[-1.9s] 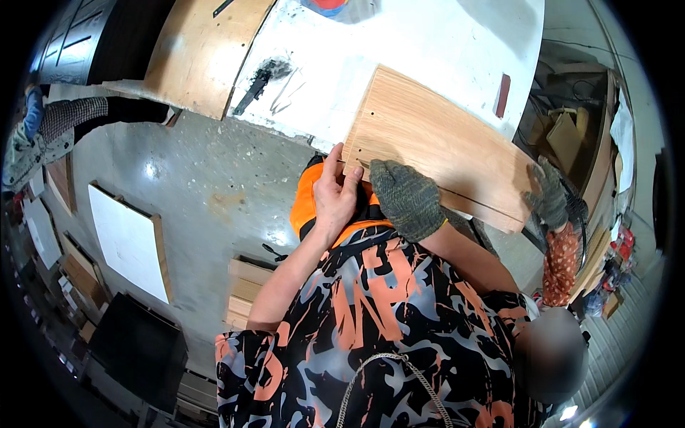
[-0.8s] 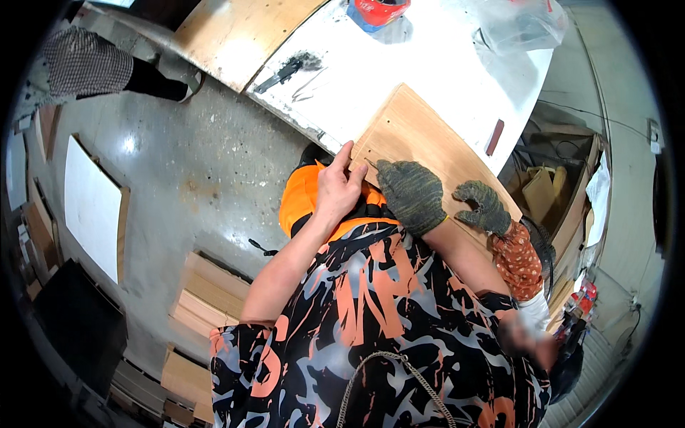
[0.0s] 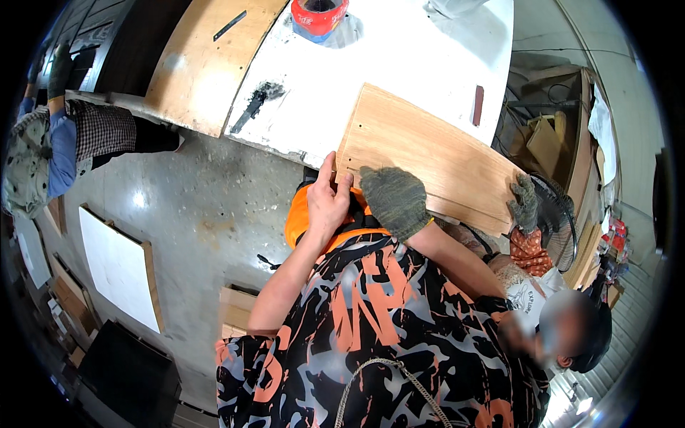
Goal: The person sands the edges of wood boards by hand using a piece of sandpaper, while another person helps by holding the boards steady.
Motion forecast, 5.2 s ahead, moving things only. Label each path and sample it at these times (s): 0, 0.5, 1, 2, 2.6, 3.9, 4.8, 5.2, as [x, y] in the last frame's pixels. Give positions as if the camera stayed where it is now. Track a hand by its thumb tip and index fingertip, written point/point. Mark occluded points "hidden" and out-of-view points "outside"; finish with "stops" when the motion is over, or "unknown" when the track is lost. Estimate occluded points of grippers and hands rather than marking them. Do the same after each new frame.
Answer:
grooved light wood board: [433, 155] [435, 156] [438, 165] [451, 168] [439, 156] stops
small thin metal blade: [355, 172] [362, 174] [401, 189] [423, 201] [445, 201] [429, 202] [414, 201] [411, 198]
left hand: [345, 176]/[330, 152] [342, 176]/[325, 154] [337, 174]/[319, 153] [322, 165]/[314, 161] [267, 263]/[266, 251] [268, 291]/[287, 281] [285, 290]/[294, 283] [286, 282]/[295, 275]
right hand: [368, 192]/[366, 175] [370, 179]/[363, 179] [404, 200]/[405, 190] [423, 214]/[426, 203] [446, 212]/[448, 201] [430, 214]/[433, 202] [420, 213]/[422, 200] [417, 210]/[419, 198]

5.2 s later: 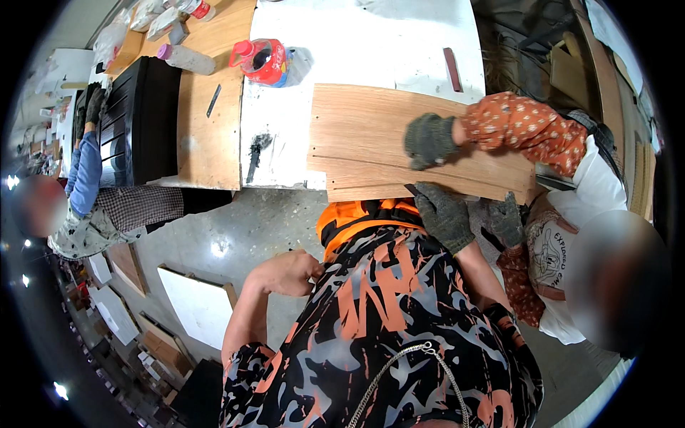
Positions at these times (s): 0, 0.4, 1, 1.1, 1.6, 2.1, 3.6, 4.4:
grooved light wood board: [401, 131] [401, 131] [401, 131] [401, 131] [401, 131] [431, 144] [426, 138] [417, 144]
small thin metal blade: [412, 189] [414, 187] [465, 169] [468, 167] [467, 176] [478, 179] hidden hidden
left hand: [307, 288]/[316, 281] [305, 284]/[313, 278] [312, 278]/[317, 265] [311, 274]/[316, 265] [307, 162]/[286, 149] [321, 172]/[314, 168] [323, 176]/[317, 172] [330, 182]/[333, 171]
right hand: [420, 200]/[421, 187] [419, 198]/[420, 182] [466, 177]/[460, 176] [468, 178]/[465, 175] [464, 187]/[461, 182] [476, 186]/[479, 180] [428, 197]/[433, 186] [499, 203]/[506, 191]

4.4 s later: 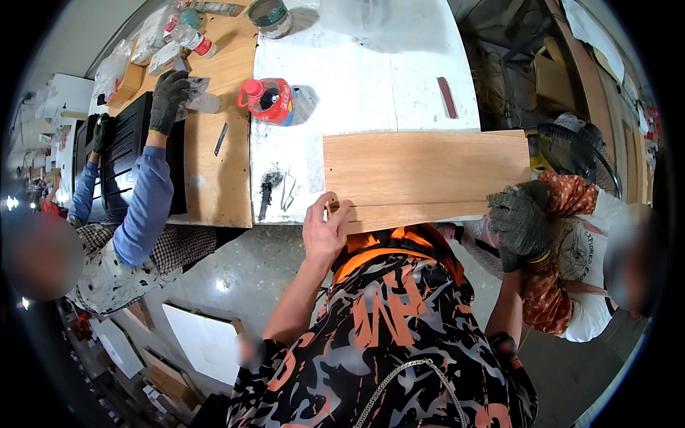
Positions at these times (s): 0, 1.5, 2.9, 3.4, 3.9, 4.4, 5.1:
grooved light wood board: [428, 171] [462, 149] [460, 147] [449, 165] [460, 161] [463, 156] [457, 158]
small thin metal blade: hidden hidden hidden [407, 212] [390, 207] [386, 212] [397, 202]
left hand: [346, 216]/[348, 205] [342, 281]/[325, 265] [381, 131]/[367, 118] stops
right hand: [506, 217]/[511, 204] [426, 202]/[415, 174] [422, 199]/[428, 194] [426, 218]/[408, 205] [417, 217]/[400, 203] [415, 225]/[399, 210] [422, 215]/[404, 196]

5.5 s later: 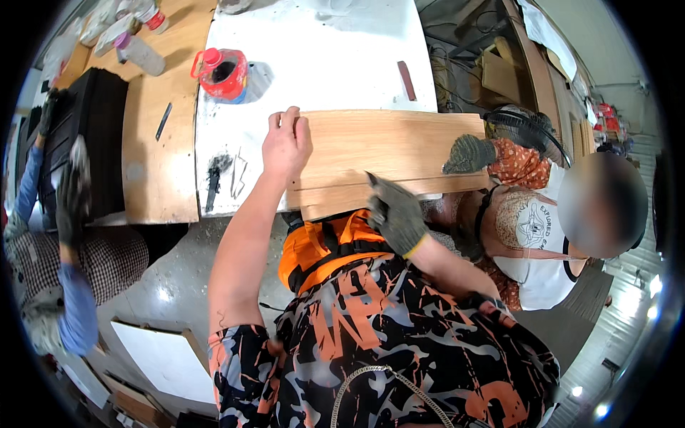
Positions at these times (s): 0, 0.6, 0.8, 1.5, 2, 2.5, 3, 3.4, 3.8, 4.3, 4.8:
grooved light wood board: [385, 152] [391, 155] [396, 157] [411, 156] [398, 159] stops
small thin metal blade: [372, 180] [423, 194] [427, 192] [419, 194] [436, 188] [430, 183] [423, 185] [413, 188] [393, 195] [373, 202] [408, 191]
left hand: [304, 122]/[297, 109] [298, 123]/[293, 110] [298, 126]/[291, 112] [309, 136]/[301, 113] [371, 175]/[384, 131] [379, 174]/[386, 129] stops
right hand: [376, 190]/[372, 190] [425, 200]/[419, 199] [426, 200]/[421, 197] [419, 199]/[414, 195] [431, 190]/[434, 187] [426, 186]/[423, 185] [420, 187]/[414, 190] [408, 187]/[405, 187] [388, 196]/[389, 199] [370, 202]/[369, 208] [408, 195]/[401, 195]

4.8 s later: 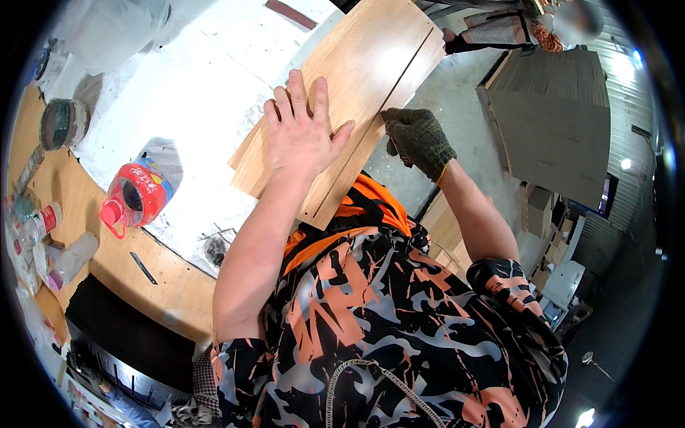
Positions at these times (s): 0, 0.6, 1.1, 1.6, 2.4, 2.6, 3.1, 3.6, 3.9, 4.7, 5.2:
small thin metal blade: [385, 117] [382, 118] [378, 125] [365, 147] [329, 208] [343, 190] [369, 147] [363, 152] [360, 157] [347, 177] [332, 201]
right hand: [389, 122]/[381, 125] [383, 127]/[380, 132] [376, 134]/[371, 128] [363, 156]/[366, 155] [329, 221]/[332, 213] [346, 198]/[346, 190] [370, 157]/[368, 150] [362, 162]/[363, 156] [358, 168]/[361, 162] [345, 192]/[346, 181] [331, 216]/[333, 200]

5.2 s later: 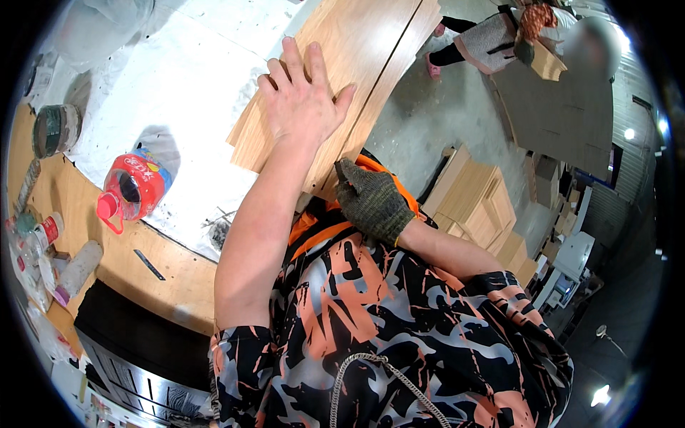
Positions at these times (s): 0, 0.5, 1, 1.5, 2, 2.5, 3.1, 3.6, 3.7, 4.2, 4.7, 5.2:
small thin metal blade: [340, 171] [344, 168] [355, 144] [350, 155] [343, 170] [345, 167] [339, 184] [340, 179] [340, 179] [334, 194] [342, 177] [333, 194]
right hand: [342, 188]/[342, 171] [347, 184]/[348, 177] [355, 155]/[357, 149] [351, 166]/[353, 159] [344, 180]/[344, 167] [345, 179]/[346, 169] [339, 196]/[336, 179] [340, 192]/[342, 183] [340, 191]/[341, 180] [335, 203]/[336, 193] [342, 190]/[343, 176] [332, 204]/[334, 188]

